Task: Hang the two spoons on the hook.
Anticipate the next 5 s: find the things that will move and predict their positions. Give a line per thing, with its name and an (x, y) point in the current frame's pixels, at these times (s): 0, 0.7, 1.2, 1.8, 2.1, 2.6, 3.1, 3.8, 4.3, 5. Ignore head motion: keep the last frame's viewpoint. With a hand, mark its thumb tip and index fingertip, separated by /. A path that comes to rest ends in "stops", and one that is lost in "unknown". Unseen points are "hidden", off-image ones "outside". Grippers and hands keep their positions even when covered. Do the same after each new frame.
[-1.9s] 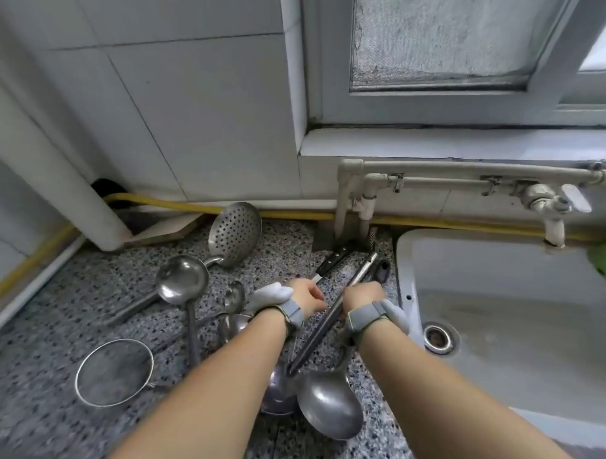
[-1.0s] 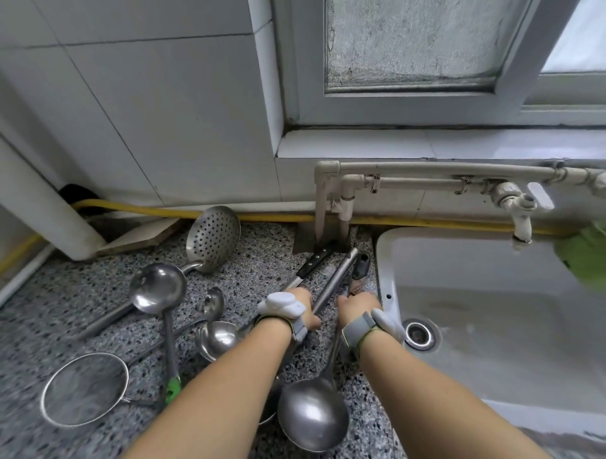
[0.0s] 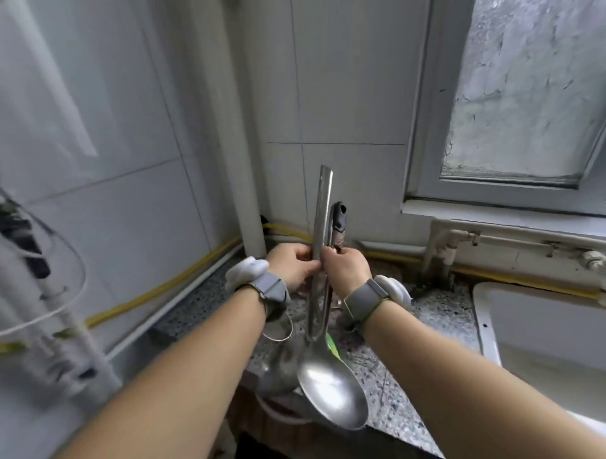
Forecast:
large all-steel ladle: (316, 289) outside hidden hidden hidden hidden hidden hidden hidden hidden
brown-handled ladle: (328, 312) outside hidden hidden hidden hidden hidden hidden hidden hidden
left hand: (322, 266)/(323, 263) outside unknown
right hand: (322, 246)/(319, 261) outside unknown

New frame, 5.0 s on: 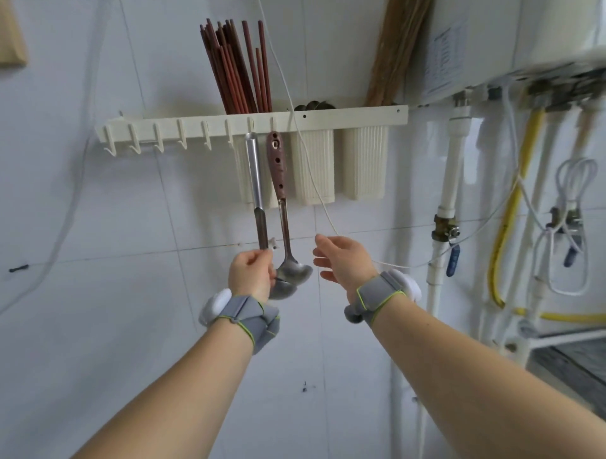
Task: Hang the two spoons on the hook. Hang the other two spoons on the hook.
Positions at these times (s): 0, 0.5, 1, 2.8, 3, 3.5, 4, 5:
green-handled ladle: hidden outside outside outside outside outside outside (241, 260)
black-handled ladle: hidden hidden hidden outside outside outside outside (282, 282)
left hand: (268, 250)/(272, 257) (511, 287)/(521, 292) outside outside outside outside outside (240, 244)/(246, 242)
right hand: (317, 234)/(313, 242) (514, 292)/(519, 305) outside outside outside outside outside (275, 277)/(276, 289)

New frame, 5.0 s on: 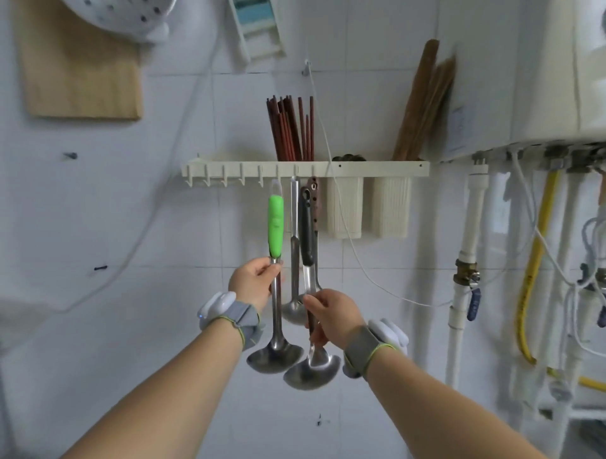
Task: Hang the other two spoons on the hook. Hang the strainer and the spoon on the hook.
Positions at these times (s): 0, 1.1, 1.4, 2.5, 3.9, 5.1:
green-handled ladle: (276, 279) (251, 259) (255, 258) (261, 262) hidden hidden
black-handled ladle: (310, 293) (277, 265) (279, 264) (280, 265) hidden hidden
left hand: (278, 263)/(283, 262) (251, 244)/(257, 243) (255, 243)/(261, 242) (258, 252)/(264, 253) outside outside
right hand: (304, 294)/(303, 304) (276, 268)/(276, 278) (279, 271)/(276, 282) (278, 274)/(279, 281) outside outside

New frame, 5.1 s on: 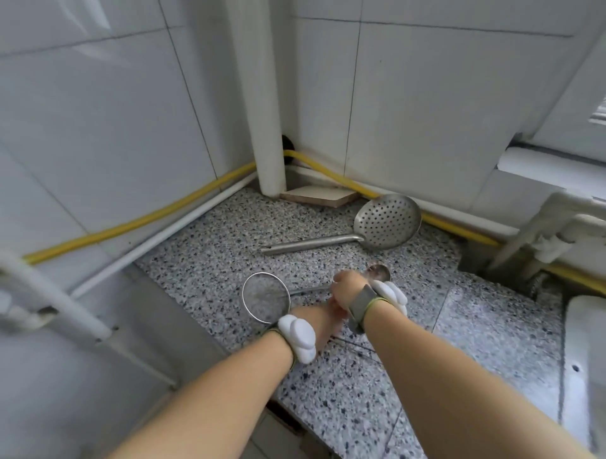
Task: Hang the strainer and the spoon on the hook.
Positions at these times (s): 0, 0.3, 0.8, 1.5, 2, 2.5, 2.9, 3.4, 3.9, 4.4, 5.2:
wire mesh strainer: (289, 312) (285, 315) (282, 306) (223, 301) outside hidden hidden hidden hidden hidden hidden
small thin steel ladle: (336, 286) (339, 290) (352, 298) (302, 287) outside hidden hidden hidden hidden hidden hidden
left hand: (321, 327)/(327, 319) (325, 319)/(327, 313) (313, 320)/(322, 310) (241, 304)/(256, 289) outside unknown
right hand: (326, 292)/(333, 288) (332, 319)/(342, 309) (351, 312)/(356, 309) (301, 283)/(302, 295) (4, 449)/outside unknown

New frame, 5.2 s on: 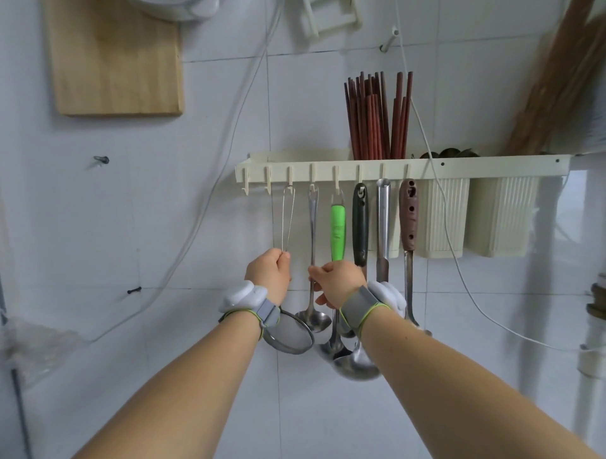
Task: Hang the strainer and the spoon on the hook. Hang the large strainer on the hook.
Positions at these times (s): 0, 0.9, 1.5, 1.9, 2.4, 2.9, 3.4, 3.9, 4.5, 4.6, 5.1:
large perforated steel skimmer: outside outside outside outside outside outside outside outside outside outside (411, 445)
left hand: (281, 250)/(286, 263) (310, 261)/(308, 274) outside outside outside outside outside outside outside outside (408, 319)/(406, 336)
right hand: (313, 267)/(309, 286) (343, 275)/(340, 301) outside outside outside outside outside outside outside outside (359, 423)/(402, 457)

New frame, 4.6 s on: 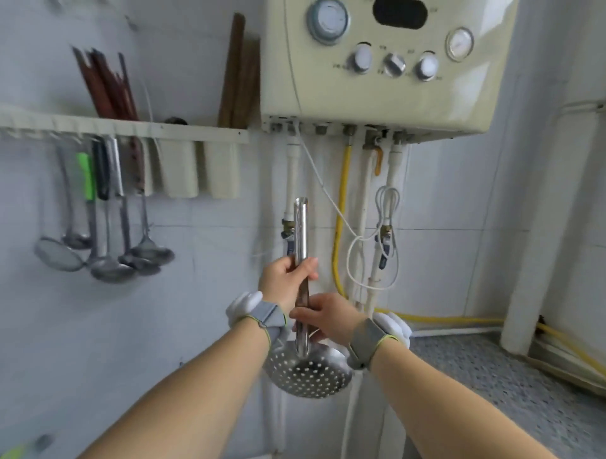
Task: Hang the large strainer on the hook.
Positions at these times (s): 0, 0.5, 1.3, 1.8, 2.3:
large perforated steel skimmer: (302, 320) outside outside outside outside
left hand: (316, 254)/(316, 270) (24, 213)/(18, 221) outside (7, 201)/outside (7, 212)/(2, 194)
right hand: (291, 310)/(293, 318) outside/(4, 283) outside outside (9, 223)/(17, 238)

